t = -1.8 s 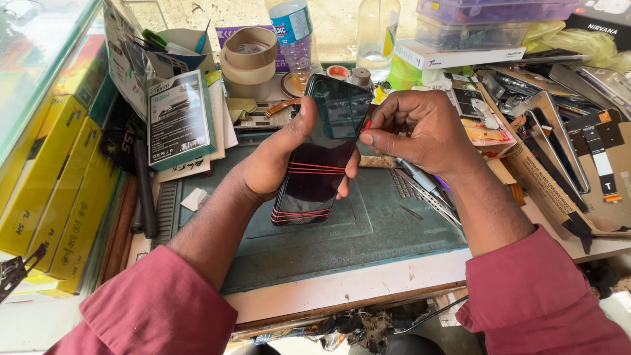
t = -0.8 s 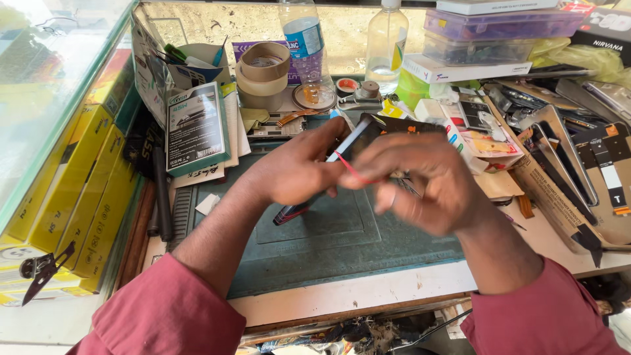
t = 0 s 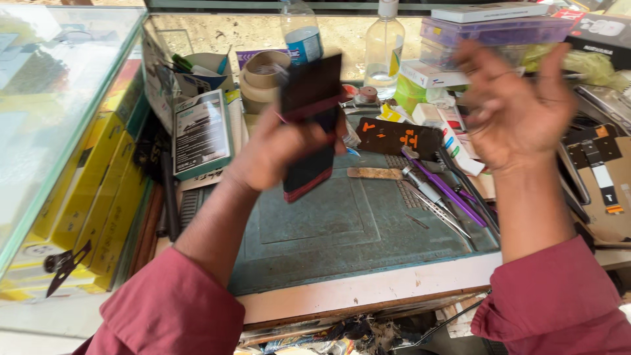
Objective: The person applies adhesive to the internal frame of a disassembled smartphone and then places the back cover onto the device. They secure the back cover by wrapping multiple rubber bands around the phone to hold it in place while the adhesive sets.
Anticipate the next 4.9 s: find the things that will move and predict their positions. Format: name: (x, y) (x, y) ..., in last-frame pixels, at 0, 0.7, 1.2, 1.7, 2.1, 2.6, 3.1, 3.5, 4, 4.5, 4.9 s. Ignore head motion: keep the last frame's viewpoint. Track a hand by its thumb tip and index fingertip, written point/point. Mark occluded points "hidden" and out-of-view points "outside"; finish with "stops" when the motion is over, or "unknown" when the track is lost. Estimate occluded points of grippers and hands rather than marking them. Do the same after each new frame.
black smartphone: (311, 128) (331, 170) (320, 160) (322, 159) (316, 155) (307, 140) (336, 147) (345, 158) (346, 167) (323, 165) (323, 169)
red rubber band: (314, 106) (356, 180) (344, 129) (337, 135) (358, 129) (330, 107) (346, 126) (372, 150) (358, 157) (348, 131) (346, 132)
left hand: (319, 132)/(342, 101) (344, 187)/(342, 153) (337, 148)/(350, 149) (331, 148)/(350, 153) (328, 143)/(343, 152) (311, 132)/(335, 126) (348, 165)/(360, 91) (350, 188)/(380, 129) (346, 185)/(350, 145) (339, 162)/(360, 133) (338, 161)/(355, 171)
right hand: (570, 53)/(465, 65) (413, 204)/(356, 174) (375, 138)/(373, 130) (360, 164)/(357, 158) (401, 152)/(422, 157) (502, 124)/(478, 141) (549, 58)/(408, 79) (498, 60)/(387, 98) (368, 188)/(372, 178) (377, 147)/(395, 117) (380, 146)/(391, 120)

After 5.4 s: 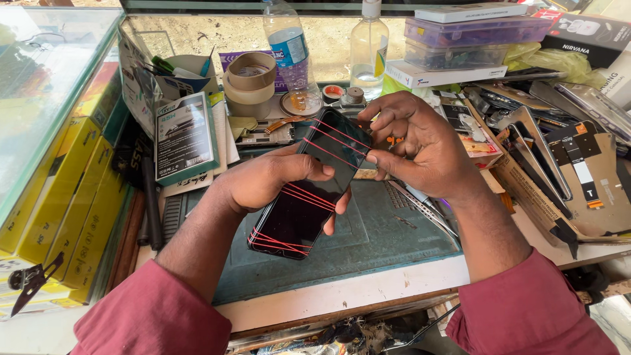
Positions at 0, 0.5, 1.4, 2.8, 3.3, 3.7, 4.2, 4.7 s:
black smartphone: (311, 184) (313, 183) (310, 177) (310, 179) (307, 181) (305, 184) (306, 204) (310, 115)
red rubber band: (337, 144) (339, 142) (334, 138) (333, 139) (333, 140) (331, 144) (359, 175) (362, 141)
left hand: (327, 173)/(347, 184) (329, 161)/(346, 185) (299, 121)/(351, 155) (302, 125)/(350, 147) (301, 120)/(345, 153) (301, 124)/(349, 158) (280, 105)/(357, 179) (242, 112)/(302, 58)
right hand: (375, 157)/(379, 124) (374, 159)/(373, 122) (360, 164)/(350, 112) (348, 178)/(343, 115) (348, 179)/(341, 116) (351, 177)/(342, 122) (361, 161)/(349, 153) (379, 122)/(362, 121)

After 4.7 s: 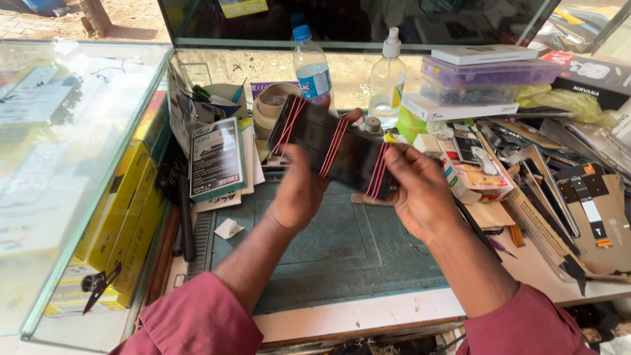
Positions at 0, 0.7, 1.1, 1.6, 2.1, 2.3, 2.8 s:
black smartphone: (333, 147) (365, 217) (366, 219) (366, 210) (366, 209) (365, 210) (366, 214)
left hand: (280, 147)/(329, 100) (378, 222)/(385, 219) (379, 225)/(381, 215) (374, 209)/(390, 197) (372, 212)/(389, 203) (372, 212)/(389, 202) (373, 216)/(388, 215)
right hand: (394, 155)/(379, 152) (383, 178)/(387, 166) (383, 180)/(398, 171) (400, 180)/(409, 163) (400, 177)/(407, 166) (399, 178)/(404, 168) (416, 180)/(430, 169)

